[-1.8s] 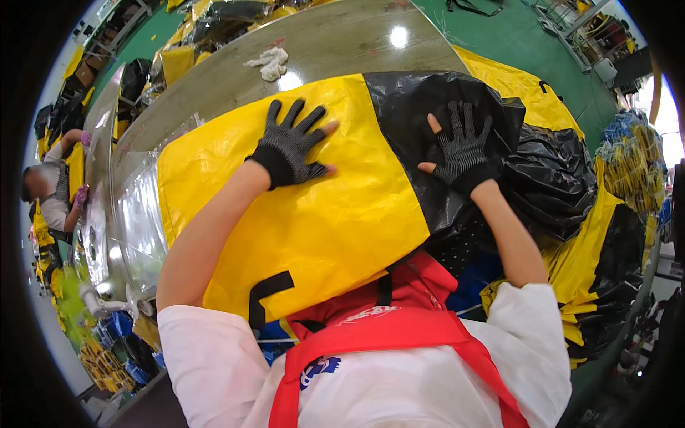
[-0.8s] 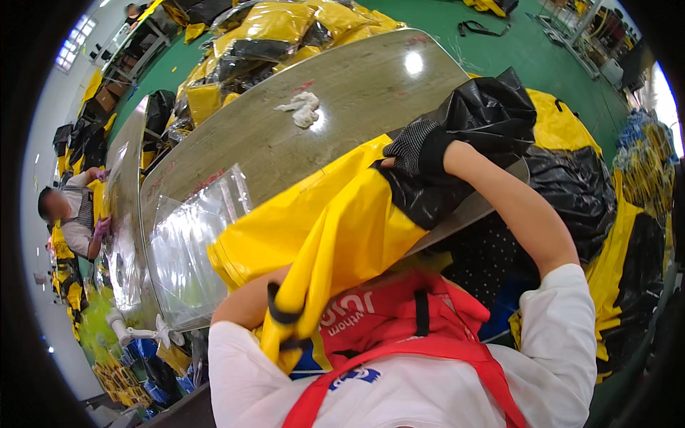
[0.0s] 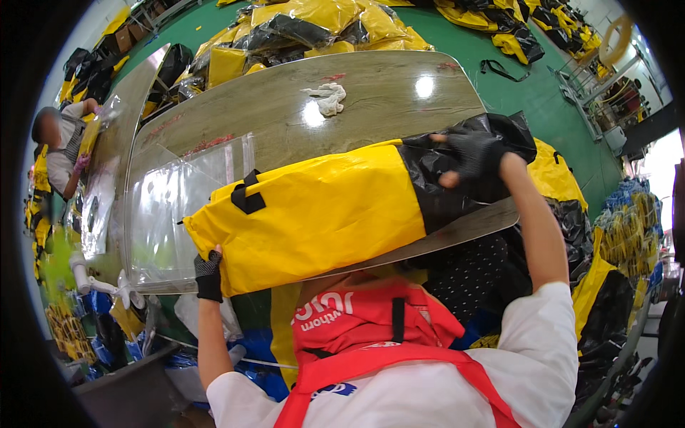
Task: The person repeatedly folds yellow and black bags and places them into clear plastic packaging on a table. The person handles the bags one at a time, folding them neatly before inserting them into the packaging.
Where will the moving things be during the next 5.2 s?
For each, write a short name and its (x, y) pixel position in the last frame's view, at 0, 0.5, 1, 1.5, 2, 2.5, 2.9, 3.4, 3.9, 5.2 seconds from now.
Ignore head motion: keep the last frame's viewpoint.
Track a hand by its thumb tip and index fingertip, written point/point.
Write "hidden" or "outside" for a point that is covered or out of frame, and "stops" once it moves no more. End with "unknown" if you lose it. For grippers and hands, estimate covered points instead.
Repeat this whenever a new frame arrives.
yellow and black bag: (364, 201) (373, 214) (379, 208) (385, 208) (343, 206) (314, 228) (317, 244) (390, 221) (395, 224) (417, 178)
left hand: (217, 244)/(218, 248) (215, 239)/(192, 233) (404, 207)/(405, 173) (449, 193)/(446, 163) (422, 203)/(427, 172) (199, 257)/(173, 254) (211, 287)/(217, 265) (421, 186)/(411, 156) (407, 179)/(415, 156) (203, 231)/(199, 204)
right hand: (447, 179)/(441, 139) (466, 187)/(482, 185) (483, 180)/(489, 148) (518, 187)/(531, 180) (400, 231)/(402, 193) (328, 253)/(332, 202) (313, 244)/(310, 216) (365, 271)/(360, 256) (430, 250)/(432, 214) (459, 213)/(453, 199)

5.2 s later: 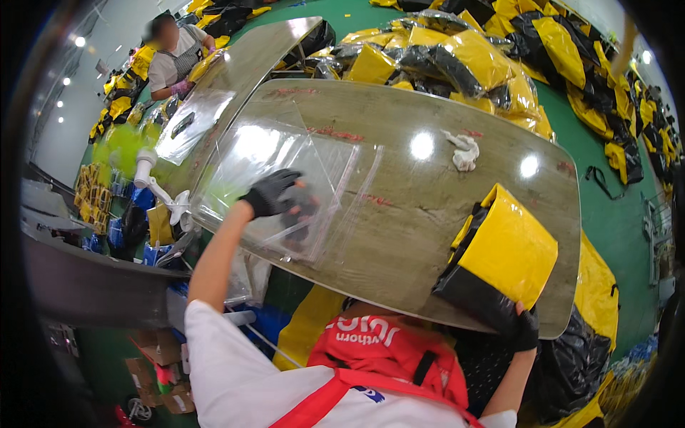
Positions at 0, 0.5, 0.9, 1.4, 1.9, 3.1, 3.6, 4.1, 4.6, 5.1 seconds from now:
yellow and black bag: (501, 257) (493, 276) (459, 307) (448, 310) (387, 325) (378, 318) (400, 331) (415, 337) (411, 343) (424, 342)
clear plastic packaging bag: (280, 187) (363, 196) (381, 208) (376, 211) (388, 222) (407, 220) (433, 233) (453, 258) (442, 282) (451, 289)
left hand: (293, 208)/(301, 182) (390, 255)/(394, 230) (385, 249)/(395, 232) (386, 244)/(393, 229) (365, 291)/(385, 276) (338, 273)/(345, 246) (363, 284)/(355, 284) (370, 326)/(371, 317) (372, 316)/(378, 298) (382, 328)/(375, 328)
right hand: (520, 304)/(520, 289) (520, 323)/(523, 303) (497, 335)/(498, 316) (491, 339)/(493, 316) (435, 347)/(439, 325) (468, 305)/(472, 305) (467, 327)/(476, 314) (440, 365)/(446, 352) (435, 382)/(449, 351) (462, 351)/(465, 338)

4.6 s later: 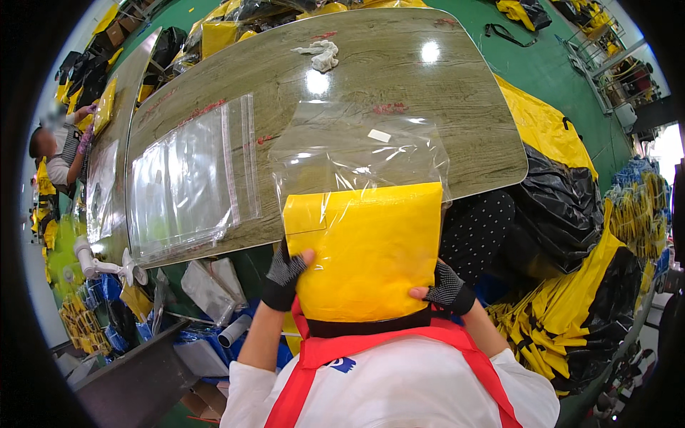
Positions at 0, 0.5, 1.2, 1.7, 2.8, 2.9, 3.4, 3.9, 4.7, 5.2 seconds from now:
yellow and black bag: (364, 257) (381, 249) (379, 259) (384, 257) (380, 254) (382, 254) (361, 263) (364, 256) (367, 257) (353, 179)
clear plastic packaging bag: (362, 182) (375, 184) (375, 195) (380, 207) (378, 215) (377, 218) (360, 236) (360, 232) (363, 251) (313, 168)
left hand: (307, 251)/(309, 231) (332, 257)/(328, 262) (318, 269)/(327, 246) (338, 275)/(328, 247) (318, 276)/(314, 267) (316, 295)/(315, 288) (307, 254)/(313, 236) (297, 229)/(305, 223) (326, 303)/(322, 274) (378, 272)/(375, 262)
right hand: (412, 284)/(411, 246) (425, 239)/(422, 224) (426, 257)/(426, 233) (435, 261)/(426, 233) (430, 249)/(424, 241) (430, 248)/(424, 240) (407, 271)/(405, 250) (414, 247)/(410, 237) (416, 317)/(414, 274) (425, 221)/(442, 178)

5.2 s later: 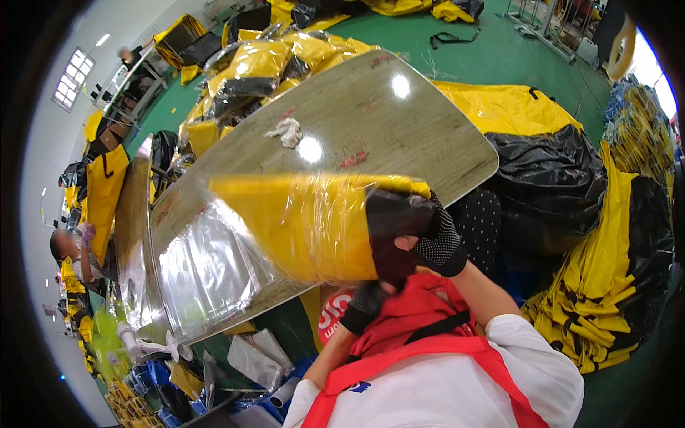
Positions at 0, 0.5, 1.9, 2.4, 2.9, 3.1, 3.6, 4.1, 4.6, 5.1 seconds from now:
yellow and black bag: (326, 227) (340, 207) (369, 168) (351, 196) (351, 281) (348, 278) (336, 269) (344, 270) (337, 261) (356, 271)
clear plastic packaging bag: (294, 227) (294, 203) (363, 187) (351, 205) (348, 256) (341, 255) (332, 250) (339, 249) (331, 249) (357, 266)
left hand: (390, 301)/(385, 294) (415, 244)/(428, 200) (332, 228)/(300, 183) (237, 236)/(255, 212) (249, 187)/(269, 191) (264, 186)/(282, 190) (263, 193)/(280, 192) (258, 187)/(274, 191) (238, 224)/(256, 215) (284, 231)/(273, 206)
right hand: (394, 243)/(401, 203) (403, 226)/(400, 201) (435, 163)/(456, 99) (425, 119)/(412, 111) (369, 119)/(371, 131) (286, 185)/(288, 182) (269, 171)/(271, 170) (358, 43)/(362, 43) (381, 151)/(364, 160) (362, 246)/(346, 222)

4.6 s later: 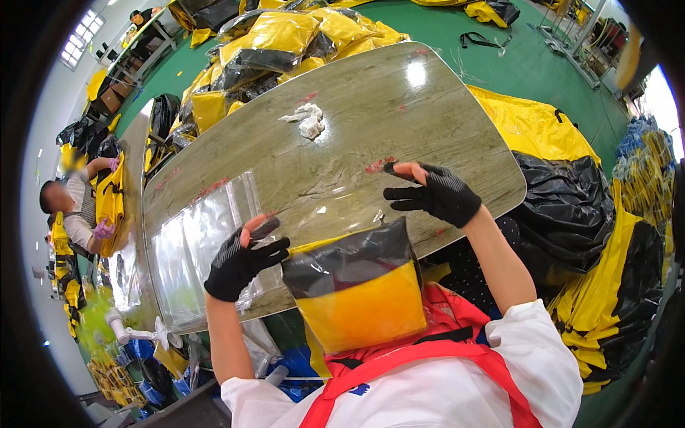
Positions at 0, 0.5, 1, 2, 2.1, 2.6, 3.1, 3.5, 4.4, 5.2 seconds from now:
yellow and black bag: (356, 287) (374, 295) (289, 167) hidden hidden hidden hidden hidden hidden hidden
clear plastic packaging bag: (351, 273) (375, 290) (290, 166) hidden hidden hidden hidden hidden hidden hidden
yellow and black bag: (548, 160) (548, 160) (539, 161) (473, 212) (463, 205) (396, 186) (360, 192) (354, 196) (353, 237) (366, 238)
left hand: (245, 234)/(264, 220) (296, 242)/(285, 213) (244, 154)/(251, 141) (337, 122)/(346, 114) (303, 139)/(313, 125) (217, 200)/(214, 198) (213, 240)/(210, 240) (361, 218)/(355, 180) (389, 193)/(390, 175) (201, 253)/(194, 235)
right hand: (419, 172)/(396, 175) (383, 270)/(369, 243) (484, 173)/(488, 173) (441, 325)/(433, 302) (497, 255)/(496, 240) (519, 146)/(515, 149) (510, 131)/(513, 130) (491, 131)/(499, 129) (470, 235)/(452, 224) (441, 286)/(436, 257)

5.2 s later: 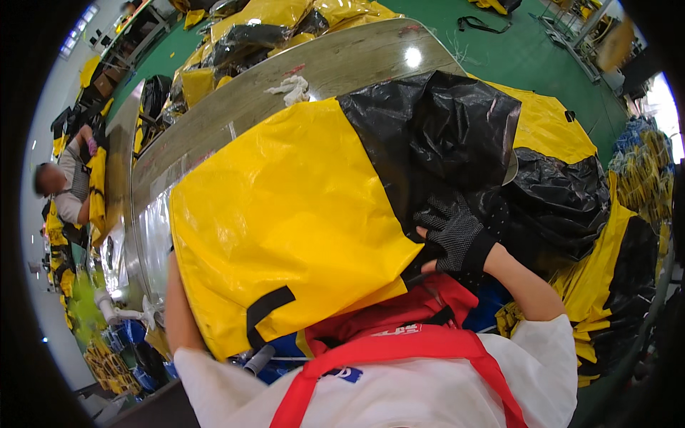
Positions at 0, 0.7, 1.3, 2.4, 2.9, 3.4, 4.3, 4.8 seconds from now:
yellow and black bag: (348, 209) (358, 200) (331, 222) (356, 211) (363, 197) (366, 180) (355, 190) (368, 175)
left hand: (186, 227)/(179, 209) (299, 189)/(301, 161) (379, 313)/(391, 298) (225, 313)/(218, 306) (333, 183)/(326, 149) (412, 226)/(434, 204) (215, 245)/(201, 240) (390, 176)/(382, 136)
right hand: (427, 262)/(422, 232) (431, 138)/(445, 109) (416, 294)/(396, 266) (463, 243)/(455, 230) (452, 244)/(455, 233) (432, 147)/(436, 142) (423, 135)/(432, 134) (446, 135)/(443, 120)

